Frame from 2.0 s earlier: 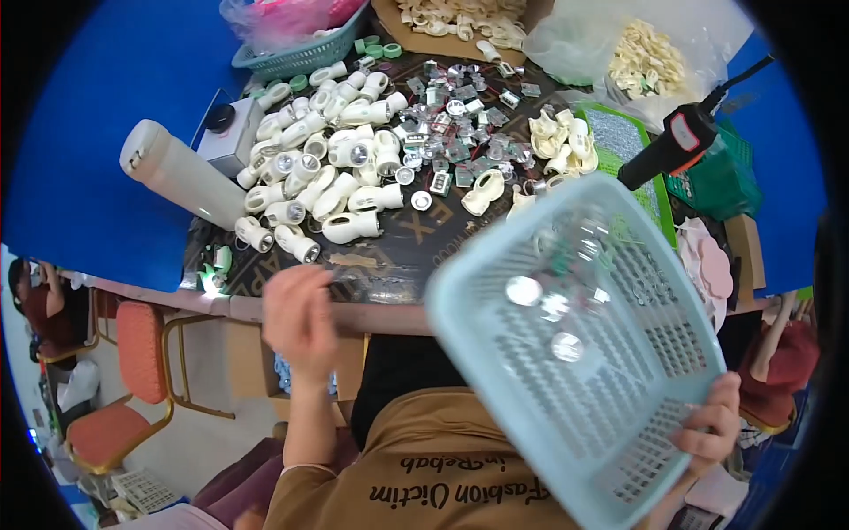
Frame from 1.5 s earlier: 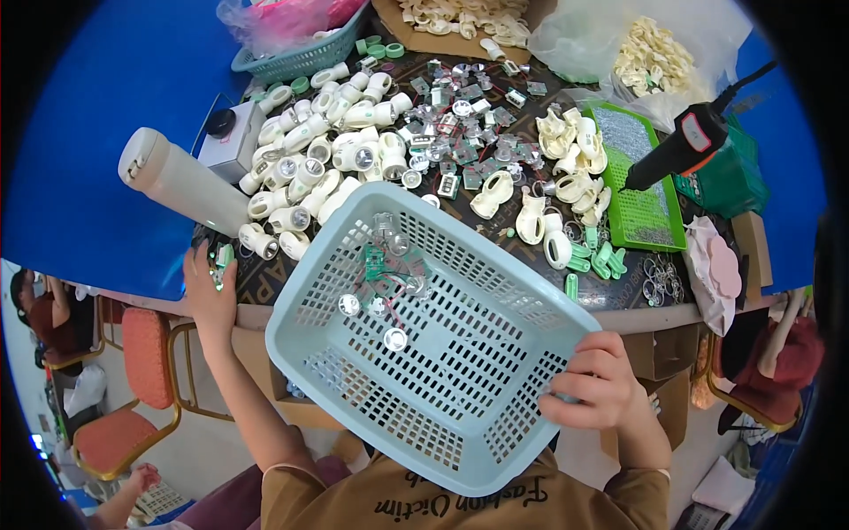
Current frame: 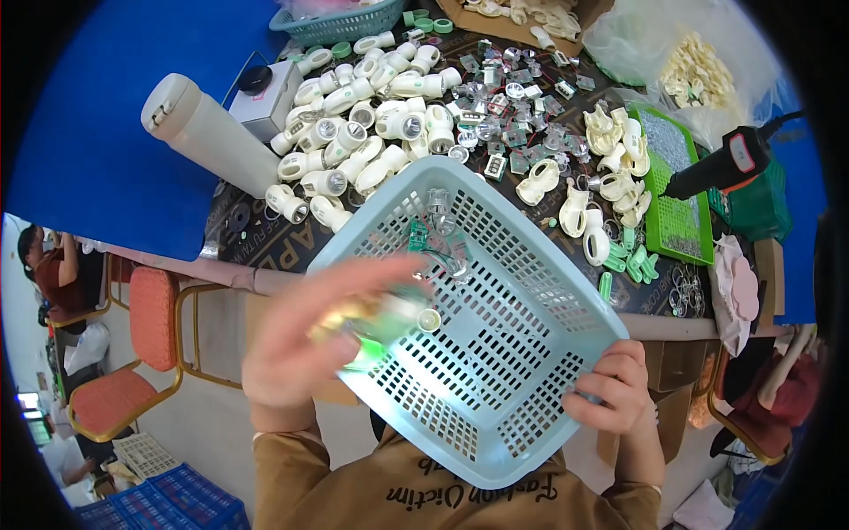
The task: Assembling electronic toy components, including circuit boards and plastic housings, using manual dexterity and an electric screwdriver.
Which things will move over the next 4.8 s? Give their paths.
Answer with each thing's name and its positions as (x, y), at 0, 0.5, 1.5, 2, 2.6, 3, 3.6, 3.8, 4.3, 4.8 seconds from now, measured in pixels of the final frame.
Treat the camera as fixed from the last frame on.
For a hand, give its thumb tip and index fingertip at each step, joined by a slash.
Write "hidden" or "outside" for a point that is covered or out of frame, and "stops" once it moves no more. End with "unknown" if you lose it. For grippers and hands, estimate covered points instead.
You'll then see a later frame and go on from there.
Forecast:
light blue plastic basket: (464, 325) (453, 325) (458, 324) (459, 322) (699, 317) (515, 338) (734, 344) (711, 334) (603, 313) (576, 297)
bunch of green clips and lit LED module: (371, 325) (537, 349) stops
dark gray round disc: (237, 217) (234, 225) (332, 305) (493, 400) stops
left hand: (345, 347)/(385, 271) (233, 230)/(224, 216) (352, 316)/(336, 290) (237, 328)/(276, 284) (245, 239)/(247, 226) (394, 357)/(423, 350) (314, 228)/(318, 215) (307, 224)/(313, 210) (473, 299)/(500, 280) (558, 378)/(564, 370)
right hand: (578, 397)/(573, 403) (575, 398)/(572, 403) (571, 399)/(570, 403) (574, 399)/(570, 407) (680, 448)/(701, 447) (611, 432)/(608, 437) (709, 470)/(729, 457) (700, 463)/(721, 446) (660, 425)/(670, 413) (649, 404)/(655, 397)

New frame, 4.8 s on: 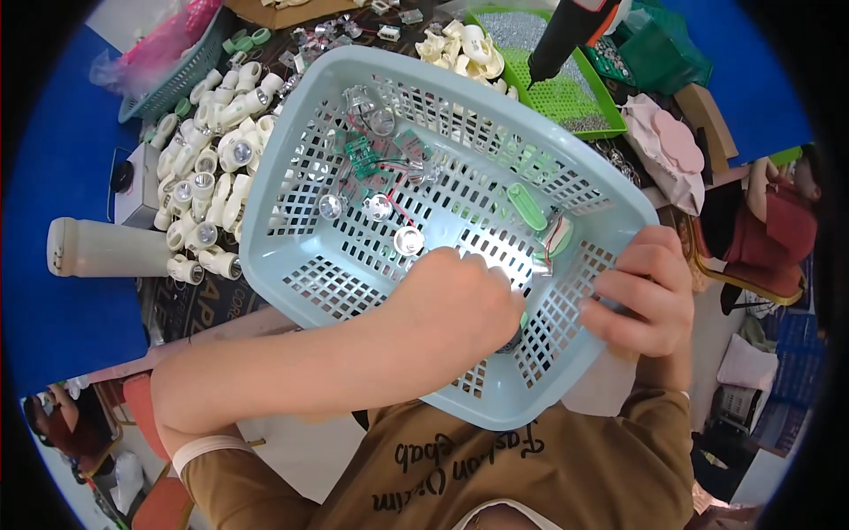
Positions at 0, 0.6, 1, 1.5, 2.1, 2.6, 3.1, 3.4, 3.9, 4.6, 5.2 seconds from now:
light blue plastic basket: (440, 236) (718, 233) (722, 52) (699, 35) stops
cream plastic housing half: (427, 144) (427, 144) (427, 144) (427, 144) (427, 144) (426, 141) (437, 166) (449, 140) (449, 138) (424, 159) (424, 159)
assembled cream toy flashlight: (259, 226) (259, 226) (259, 226) (259, 226) (259, 226) (259, 226) (259, 226) (261, 222) (271, 188) (264, 189) (263, 196)
cream plastic housing half: hidden hidden hidden hidden hidden hidden hidden hidden hidden (460, 43) (438, 257)
left hand: (477, 321)/(481, 312) (239, 320)/(229, 312) (306, 268)/(302, 261) (324, 259)/(327, 249) (396, 248)/(395, 236) (388, 247)/(387, 237) (383, 244)/(382, 236) (279, 232)/(267, 209) (283, 223)/(270, 180) (276, 201)/(261, 182) (423, 298)/(413, 252)
right hand: (598, 312)/(594, 305) (756, 338)/(771, 339) (746, 91)/(751, 79) (734, 85)/(737, 66) (470, 228)/(457, 221) (455, 163)/(454, 149) (471, 198)/(468, 184) (480, 170)/(480, 153) (472, 169)/(478, 153) (466, 63)/(465, 53) (460, 232)/(458, 235)

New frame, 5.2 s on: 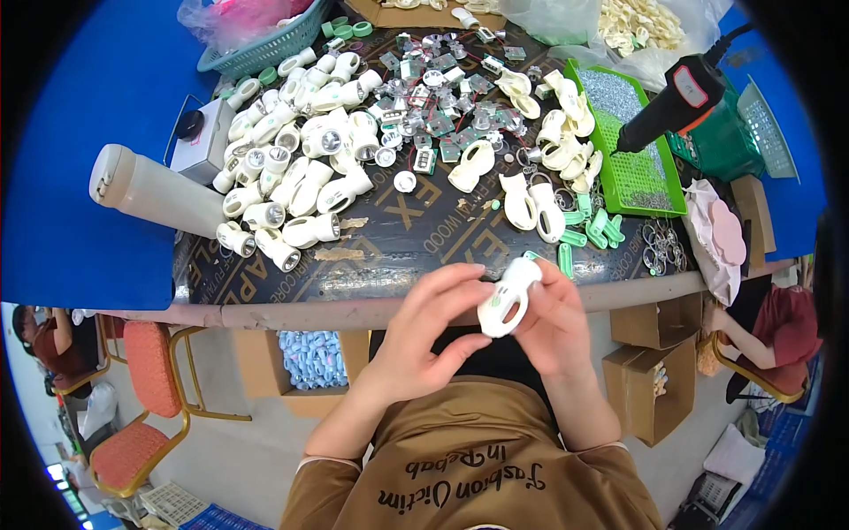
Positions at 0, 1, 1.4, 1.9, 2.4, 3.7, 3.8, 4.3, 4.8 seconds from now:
cream plastic housing half: (508, 298) (430, 280) (428, 276) (430, 295) (472, 321) (465, 313) stops
circuit board with battery holder and wired reflector: hidden hidden (445, 119) (520, 211) (517, 287) (471, 298) (472, 298) (471, 298) (459, 312)
left hand: (483, 333)/(491, 289) (417, 288)/(406, 231) (405, 275)/(412, 232) (398, 292)/(430, 234) (451, 332)/(450, 261) (473, 337)/(446, 290) (474, 337)/(446, 290) (471, 338)/(445, 288) (462, 332)/(446, 285)
right hand: (532, 280)/(529, 282) (488, 222)/(486, 215) (451, 129)/(443, 105) (529, 202)/(517, 194) (537, 292)/(521, 255) (482, 308)/(490, 290) (483, 308)/(491, 290) (481, 309)/(494, 286) (467, 345)/(472, 302)

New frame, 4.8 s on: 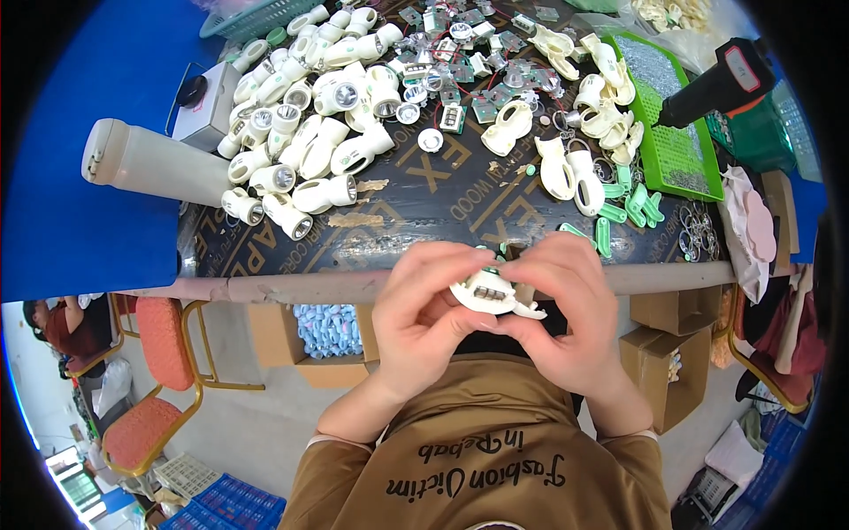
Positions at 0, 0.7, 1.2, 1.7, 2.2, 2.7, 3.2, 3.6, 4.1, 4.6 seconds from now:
cream plastic housing half: (494, 294) (498, 346) (520, 327) (514, 327) (496, 292) (488, 284) (493, 284) (491, 289) stops
circuit board with battery holder and wired reflector: (491, 288) (500, 340) (510, 317) (503, 310) (508, 286) (503, 283) (497, 288) (485, 292) stops
left hand: (492, 310)/(477, 256) (487, 364)/(483, 312) (506, 321)/(536, 310) (515, 328)/(539, 325) (503, 297)/(507, 291) (495, 284)/(502, 280) (502, 306)/(491, 266) (501, 297)/(490, 269) stops
right hand: (498, 325)/(507, 277) (507, 355)/(512, 328) (559, 306)/(557, 265) (514, 277)/(498, 272) (531, 266)/(547, 260) (535, 275)/(540, 265) (539, 273)/(551, 268) (542, 236)/(544, 236) (537, 243)/(549, 244) (540, 244)/(555, 238)

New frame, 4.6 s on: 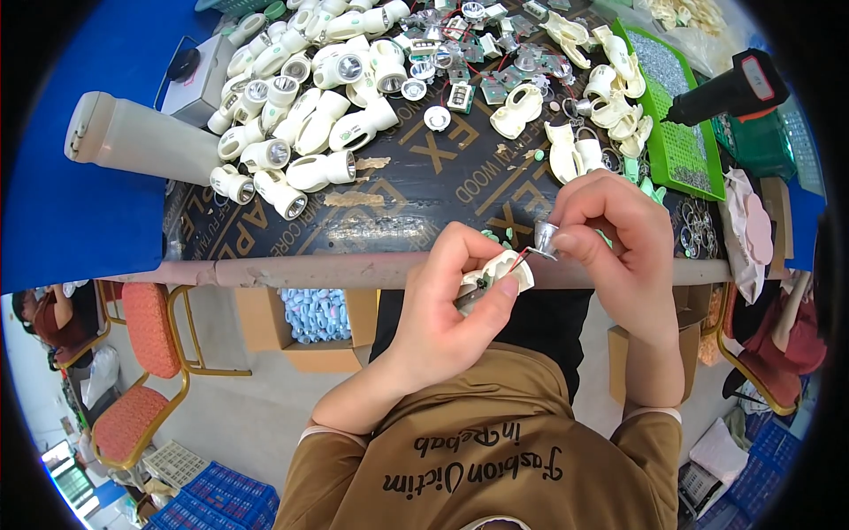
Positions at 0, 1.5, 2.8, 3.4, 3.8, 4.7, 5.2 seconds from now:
cream plastic housing half: (497, 278) (499, 273) (487, 283) (486, 284) (487, 278) (483, 299) (489, 297)
circuit board with battery holder and wired reflector: (488, 284) (494, 286) (489, 289) (487, 291) (486, 284) (481, 308) (487, 307)
left hand: (511, 279)/(499, 262) (507, 293)/(495, 250) (505, 301)/(489, 255) (506, 299)/(496, 248) (506, 293)/(499, 242) (493, 311)/(488, 259) (508, 310)/(494, 263)
right hand: (553, 232)/(568, 227) (536, 279)/(539, 269) (518, 276)/(532, 260) (523, 274)/(528, 259) (519, 269)/(522, 253) (511, 299)/(520, 283) (514, 301)/(529, 290)

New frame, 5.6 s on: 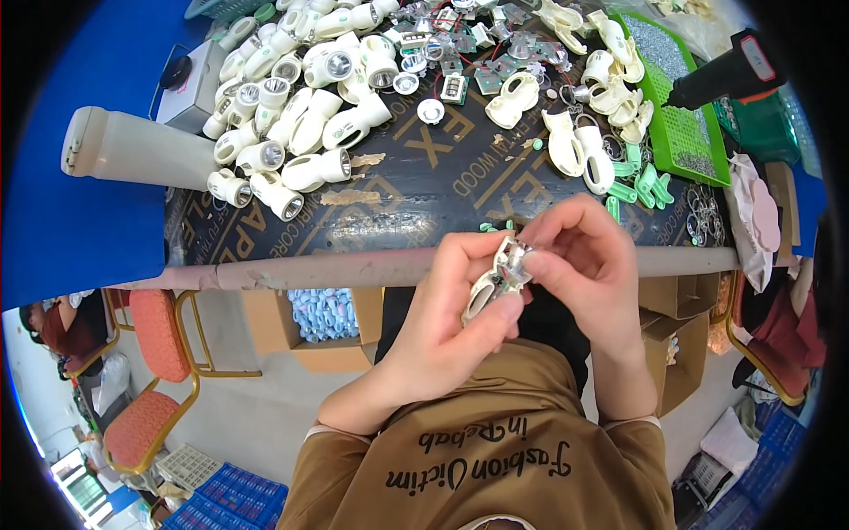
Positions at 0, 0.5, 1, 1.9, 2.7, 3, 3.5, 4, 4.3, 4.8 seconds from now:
cream plastic housing half: (495, 281) (500, 299) (487, 305) (506, 246) (509, 253) (510, 256) (509, 258) (518, 255) stops
circuit board with battery holder and wired reflector: (496, 286) (503, 304) (487, 309) (505, 253) (509, 262) (508, 266) (508, 267) (522, 263) stops
black and orange electric screwdriver: (731, 74) (731, 74) (731, 74) (733, 73) (775, 247) (737, 282) (712, 313) (719, 324) (738, 320) (713, 331)
left hand: (510, 294)/(503, 245) (485, 275)/(504, 240) (461, 284)/(509, 253) (482, 253)/(498, 180) (477, 253)/(510, 187) (475, 251)/(511, 193) (476, 246)/(518, 194) (491, 253)/(518, 191) (492, 263)/(513, 191) (494, 269)/(518, 193)
right hand: (526, 261)/(540, 240) (531, 249)/(535, 225) (517, 262)/(534, 237) (702, 87)/(717, 62) unknown

